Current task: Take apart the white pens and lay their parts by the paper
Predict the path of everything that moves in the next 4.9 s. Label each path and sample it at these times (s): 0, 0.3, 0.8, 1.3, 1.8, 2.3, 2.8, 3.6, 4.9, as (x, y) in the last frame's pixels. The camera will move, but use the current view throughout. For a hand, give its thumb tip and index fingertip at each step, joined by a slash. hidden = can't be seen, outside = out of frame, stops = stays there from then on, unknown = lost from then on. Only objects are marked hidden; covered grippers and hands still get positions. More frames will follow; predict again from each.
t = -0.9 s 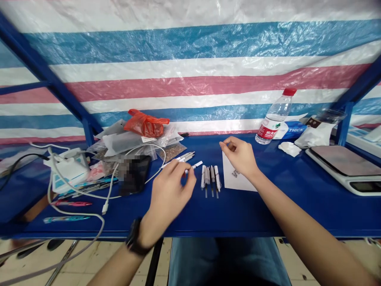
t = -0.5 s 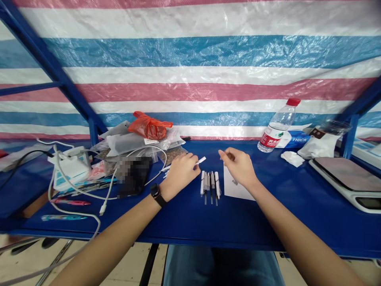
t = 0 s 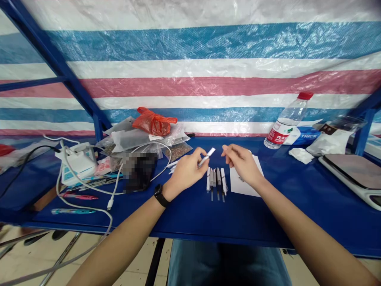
white pen barrel: (207, 156) (205, 176) (202, 181) stops
white pen: (191, 158) (191, 158) (191, 158) (193, 159) (216, 157) (213, 163) (212, 162) (214, 160) (199, 158)
gray pen grip with tip: hidden hidden hidden hidden (225, 150) (226, 153) (224, 153) (224, 151) (236, 164)
left hand: (206, 162)/(206, 158) (205, 169)/(198, 176) (186, 166)/(186, 164) (189, 166)/(188, 165) (213, 163)/(212, 165) (219, 163)/(216, 167) (217, 163)/(214, 165) (218, 161)/(215, 166) (205, 154)/(207, 160)
right hand: (222, 145)/(224, 158) (231, 143)/(233, 153) (229, 142)/(232, 154) (234, 138)/(237, 150) (217, 148)/(225, 165) (216, 151)/(222, 155) (218, 156)/(219, 142) (220, 154)/(222, 140) (223, 157)/(231, 161)

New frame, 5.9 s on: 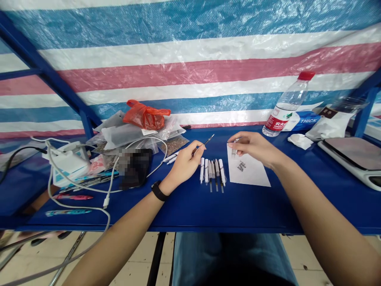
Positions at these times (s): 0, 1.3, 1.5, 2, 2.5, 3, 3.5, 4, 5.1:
white pen: (198, 149) (213, 167) (227, 167) (232, 168) (235, 169) (231, 170) (226, 171) (221, 172) (221, 172)
white pen: (173, 160) (173, 160) (173, 160) (173, 160) (173, 160) (173, 160) (173, 160) (173, 160) (186, 150)
gray pen grip with tip: (234, 149) hidden hidden hidden hidden hidden hidden (227, 171) (227, 171)
black ink refill: (209, 140) (220, 145) (260, 122) (268, 137) (268, 137) (269, 136) (262, 139) (238, 160) (219, 183)
left hand: (203, 147)/(204, 152) (224, 154)/(221, 157) (238, 154)/(235, 158) (235, 156)/(229, 153) (239, 163)/(231, 163) (254, 191)/(247, 182) (245, 188)/(243, 184) (209, 149)/(210, 153) (181, 157)/(181, 154)
right hand: (225, 146)/(228, 145) (217, 140)/(221, 140) (270, 114)/(273, 116) (264, 124)/(267, 127) (264, 123)/(267, 126) (266, 123)/(268, 126) (258, 125)/(260, 129) (223, 150)/(234, 153) (230, 137)/(235, 145)

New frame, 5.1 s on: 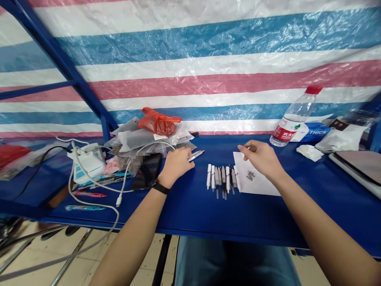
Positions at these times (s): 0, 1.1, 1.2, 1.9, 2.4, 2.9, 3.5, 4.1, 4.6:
white pen: (195, 156) (224, 159) (222, 158) (217, 157) (218, 157) (219, 157) (212, 159) (212, 158) (209, 157)
gray pen grip with tip: (201, 153) (234, 150) (232, 149) (229, 150) (230, 151) (232, 150) (251, 144) (238, 155) hidden
left hand: (189, 163)/(189, 160) (223, 160)/(222, 166) (223, 159)/(220, 166) (220, 160)/(220, 160) (220, 160)/(220, 161) (222, 159)/(222, 161) (219, 156)/(223, 160) (218, 156)/(220, 161) (215, 155)/(216, 159)

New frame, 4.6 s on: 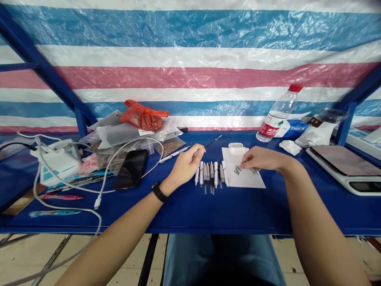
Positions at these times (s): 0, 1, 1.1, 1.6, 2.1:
gray pen grip with tip: hidden hidden (223, 157) (223, 173) (223, 173)
black ink refill: (213, 141) (212, 142) (212, 142) (213, 143) (231, 142)
left hand: (203, 150)/(204, 155) (204, 151)/(203, 157) (204, 151)/(202, 157) (205, 152)/(203, 158) (200, 154)/(198, 160)
right hand: (239, 169)/(249, 172) (207, 153)/(223, 158) (204, 156)/(221, 161) (208, 152)/(218, 159) (227, 133)/(235, 144)

